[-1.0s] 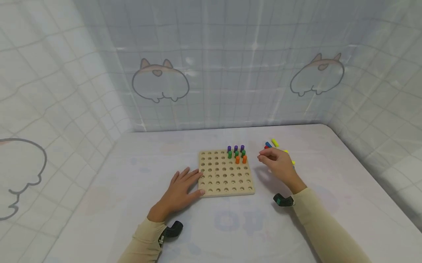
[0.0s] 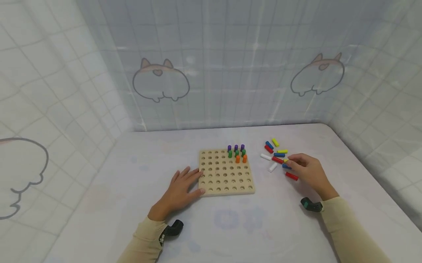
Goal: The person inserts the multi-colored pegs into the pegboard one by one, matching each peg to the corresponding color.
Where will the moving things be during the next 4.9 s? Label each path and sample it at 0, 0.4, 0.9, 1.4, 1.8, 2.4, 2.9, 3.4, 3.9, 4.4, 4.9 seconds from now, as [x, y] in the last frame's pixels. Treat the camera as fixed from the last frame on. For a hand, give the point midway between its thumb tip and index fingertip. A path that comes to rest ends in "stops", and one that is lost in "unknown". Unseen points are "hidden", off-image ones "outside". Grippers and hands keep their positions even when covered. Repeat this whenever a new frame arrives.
red peg: [291, 176] [291, 176] [290, 175] [291, 175] [291, 172] [284, 167] [281, 168] [270, 165] [261, 160] [255, 159] [253, 160]
right hand: [283, 161] [286, 167] [283, 174] [283, 176] [283, 173] [277, 167] [274, 165] [263, 160] [256, 155] [250, 156] [247, 157]

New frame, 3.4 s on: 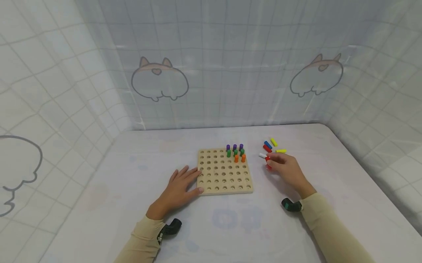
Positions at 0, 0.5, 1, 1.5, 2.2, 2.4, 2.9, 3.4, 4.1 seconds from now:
red peg: [269, 164] [260, 158] [254, 158] [251, 159] [249, 162] [249, 162] [249, 161] [248, 161] [245, 162]
right hand: [262, 159] [255, 154] [248, 155] [245, 156] [243, 159] stops

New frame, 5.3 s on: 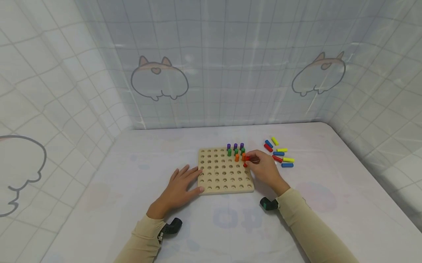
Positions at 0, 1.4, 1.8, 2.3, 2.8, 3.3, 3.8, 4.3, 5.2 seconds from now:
right hand: [241, 160] [240, 161] [241, 161] [252, 154] [267, 151] [273, 152] [272, 155] stops

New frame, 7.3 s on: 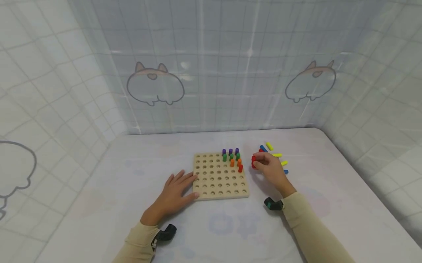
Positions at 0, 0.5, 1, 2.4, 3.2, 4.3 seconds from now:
red peg: [254, 161] [251, 160] [248, 157] [238, 161] [234, 166] [234, 168]
right hand: [249, 160] [246, 158] [244, 155] [232, 160] [229, 166] [228, 168]

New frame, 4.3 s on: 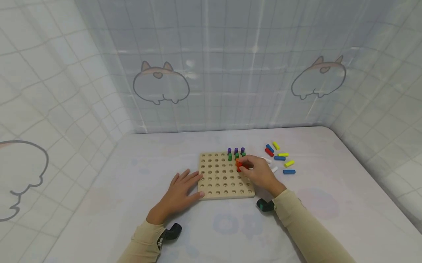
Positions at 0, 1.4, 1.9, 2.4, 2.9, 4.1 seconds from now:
right hand: [234, 167] [233, 166] [234, 166] [235, 163] [246, 153] [268, 144]

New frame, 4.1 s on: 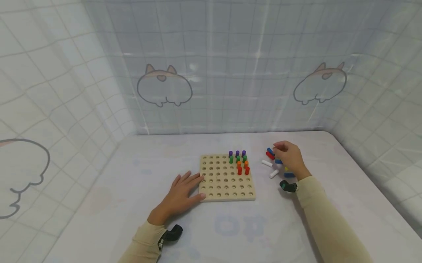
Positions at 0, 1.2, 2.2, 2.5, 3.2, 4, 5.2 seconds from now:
red peg: [270, 156] [269, 154] [268, 153] [268, 152] [264, 155] [261, 155] [251, 153]
right hand: [269, 148] [263, 156] [263, 153] [264, 151] [260, 153] [256, 153] [245, 151]

